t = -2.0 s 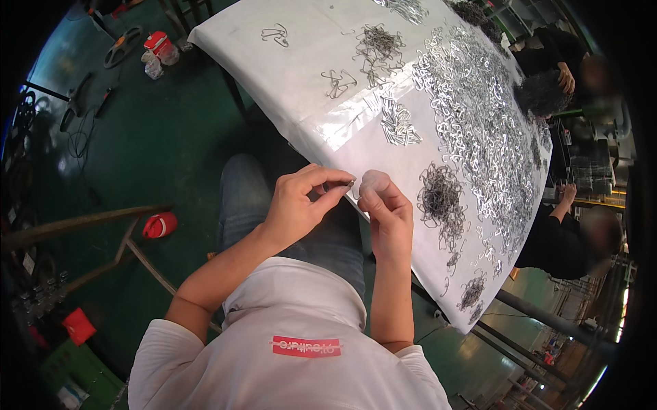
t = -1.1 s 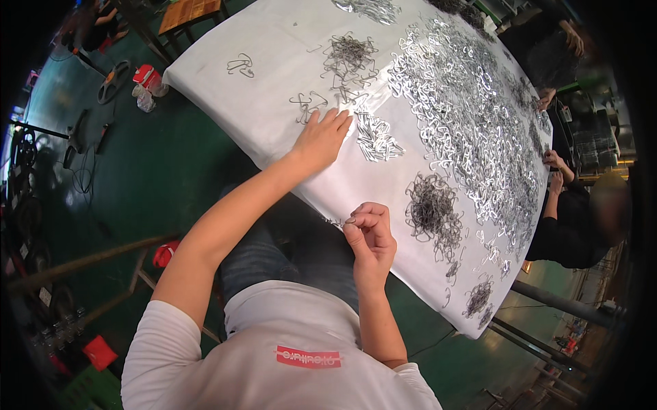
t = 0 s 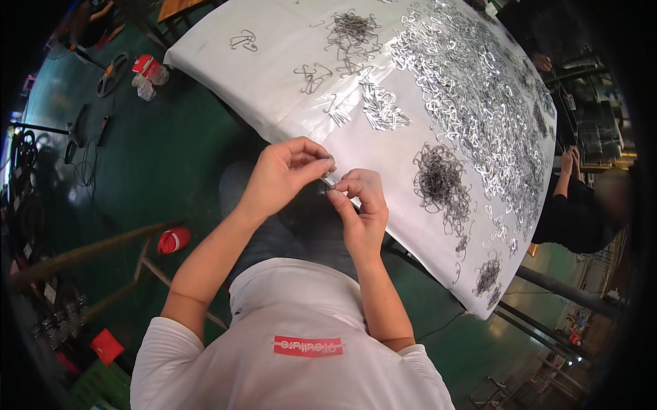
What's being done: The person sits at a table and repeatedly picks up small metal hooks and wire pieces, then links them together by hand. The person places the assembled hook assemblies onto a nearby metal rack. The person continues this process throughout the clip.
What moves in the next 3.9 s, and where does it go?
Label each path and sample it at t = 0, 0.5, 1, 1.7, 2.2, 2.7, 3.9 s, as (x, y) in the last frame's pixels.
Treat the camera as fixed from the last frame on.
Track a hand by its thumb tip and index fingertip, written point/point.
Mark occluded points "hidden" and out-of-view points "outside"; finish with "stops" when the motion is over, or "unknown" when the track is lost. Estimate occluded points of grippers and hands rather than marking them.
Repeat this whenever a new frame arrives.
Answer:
chain of linked metal hooks and loops: (324, 188) (314, 171) (312, 183) (322, 191) (326, 191) (322, 189) (328, 190)
dark wire hook: hidden hidden hidden (378, 123) (381, 135) (381, 142) (381, 142)
dark wire hook: hidden hidden (329, 73) (376, 109) (385, 125) (349, 172) (339, 188)
silver oblong metal loop: (328, 178) (316, 171) hidden hidden hidden hidden hidden
left hand: (328, 163)/(328, 158) (311, 178)/(312, 169) (311, 186)/(310, 176) (318, 196)/(318, 188) (323, 196)/(322, 187) (325, 193)/(324, 181) (341, 121)/(345, 117)
right hand: (330, 192)/(335, 188) (340, 152)/(342, 147) (330, 70)/(337, 66) (379, 108)/(382, 104) (386, 126)/(391, 120) (349, 179)/(363, 165) (339, 192)/(354, 191)

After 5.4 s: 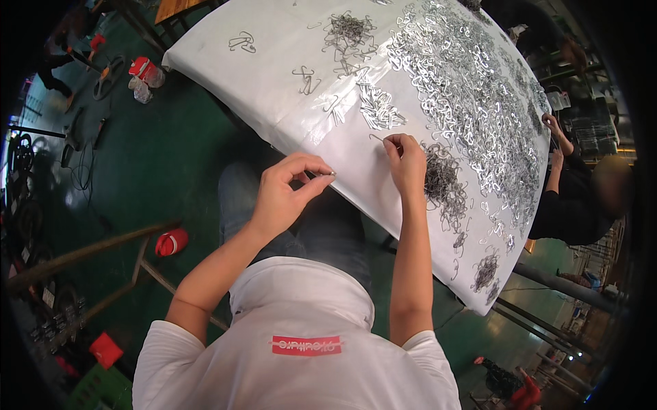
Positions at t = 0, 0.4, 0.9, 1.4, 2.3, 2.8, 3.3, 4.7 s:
chain of linked metal hooks and loops: (331, 174) (329, 178) (325, 183) (334, 182) (326, 185) (319, 156) (309, 166) (330, 174)
dark wire hook: (378, 139) (361, 145) (339, 169) (349, 173) (335, 172) hidden hidden hidden
dark wire hook: hidden hidden hidden hidden hidden hidden (313, 77) (346, 165)
silver oblong metal loop: hidden hidden hidden (336, 117) (339, 148) (321, 155) hidden hidden
left hand: (327, 181)/(328, 172) (326, 184)/(327, 175) (326, 184)/(329, 170) (325, 128)/(334, 119) (334, 153)/(336, 146) (314, 166)/(315, 156) (308, 173)/(309, 163) (335, 126)/(340, 118)
right hand: (383, 144)/(387, 143) (366, 147)/(369, 145) (344, 174)/(355, 166) (350, 181)/(366, 176) (336, 179)/(349, 177) (334, 119)/(337, 116) (315, 76)/(323, 77) (347, 170)/(350, 167)

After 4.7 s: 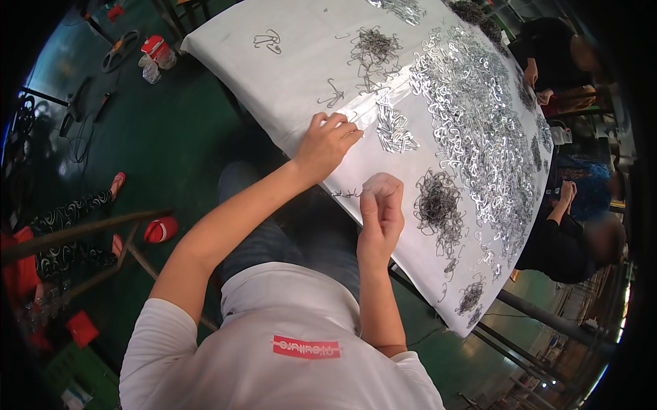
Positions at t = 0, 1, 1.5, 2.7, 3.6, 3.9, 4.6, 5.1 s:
chain of linked metal hooks and loops: (345, 194) (344, 185) (324, 177) (338, 194) (345, 208) (342, 201) (337, 160) (333, 170)
dark wire hook: (361, 188) (350, 180) hidden hidden hidden hidden hidden hidden
dark wire hook: hidden hidden (354, 105) (371, 176) (359, 205) (357, 192) hidden hidden
silver oblong metal loop: hidden (349, 176) (326, 177) hidden hidden hidden hidden hidden
silver oblong metal loop: hidden hidden hidden hidden (389, 125) (360, 144) (339, 160) hidden
left hand: (351, 142)/(356, 135) (342, 180)/(346, 170) (320, 183)/(325, 175) (344, 195)/(351, 179) (387, 131)/(388, 127) (357, 150)/(360, 147) (333, 170)/(334, 159) (329, 178)/(330, 168)
right hand: (362, 192)/(365, 190) (344, 194)/(347, 189) (363, 107)/(358, 105) (369, 189)/(391, 187) (358, 215)/(380, 215) (357, 201)/(373, 198) (361, 138)/(363, 136) (353, 106)/(354, 102)

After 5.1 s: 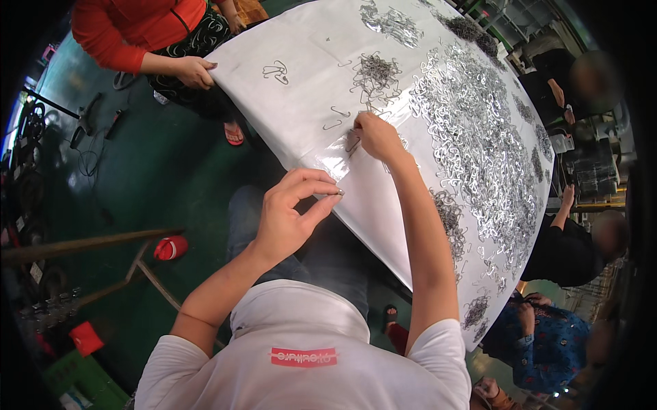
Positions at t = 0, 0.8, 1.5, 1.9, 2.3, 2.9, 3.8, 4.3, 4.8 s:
chain of linked metal hooks and loops: (338, 193) (335, 204) (354, 219) (350, 221) (335, 205) (284, 199) (201, 188) (138, 175) (73, 252)
dark wire hook: (355, 125) (362, 193) (371, 223) (363, 226) hidden hidden hidden hidden hidden
dark wire hook: hidden hidden hidden hidden hidden (334, 121) (182, 135) (117, 141) (38, 211)
silver oblong metal loop: hidden hidden (386, 151) (374, 189) (344, 200) hidden hidden hidden hidden
left hand: (334, 200)/(335, 191) (342, 207)/(347, 198) (383, 154)/(385, 151) (366, 193)/(368, 186) (333, 207)/(338, 197) (276, 189)/(277, 177) (186, 160)/(176, 145) (123, 167)/(109, 160) (107, 244)/(87, 251)
right hand: (357, 131)/(358, 127) (366, 199)/(378, 196) (369, 227)/(386, 233) (361, 230)/(374, 235) (341, 218)/(351, 223) (339, 128)/(340, 125) (183, 133)/(187, 137) (118, 145)/(125, 145) (36, 209)/(39, 207)

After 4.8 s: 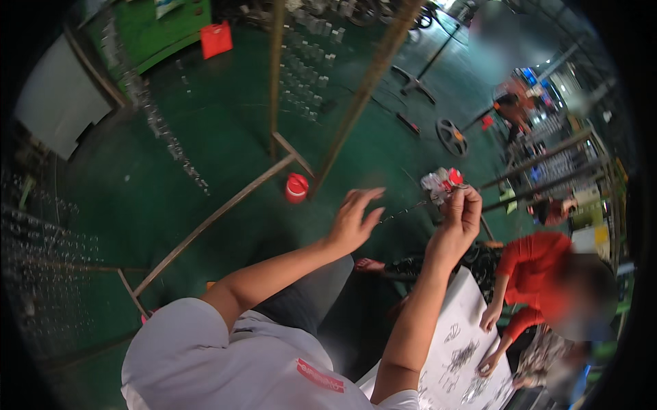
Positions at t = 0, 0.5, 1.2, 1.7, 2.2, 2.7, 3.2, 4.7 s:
chain of linked metal hooks and loops: (402, 212) (348, 83) (313, 20) outside outside hidden hidden hidden
dark wire hook: (455, 188) (398, 3) hidden hidden hidden hidden hidden hidden
left hand: (374, 213)/(378, 192) (264, 285)/(262, 276) (273, 286)/(267, 284) stops
right hand: (459, 190)/(456, 189) (401, 6)/(398, 5) unknown

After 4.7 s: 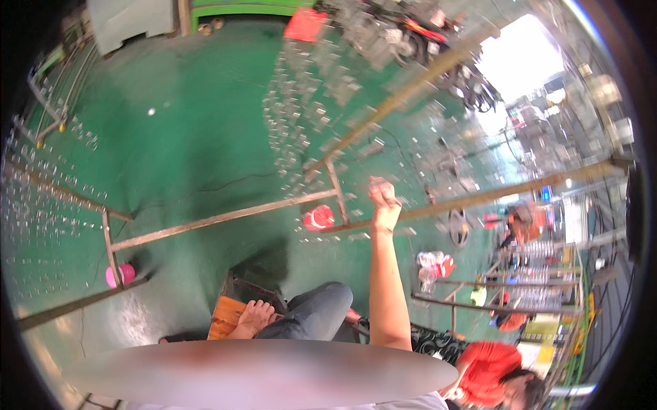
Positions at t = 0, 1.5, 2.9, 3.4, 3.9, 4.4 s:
left hand: (274, 315)/(268, 312) outside outside outside outside outside
right hand: (371, 185)/(371, 184) outside outside outside outside outside

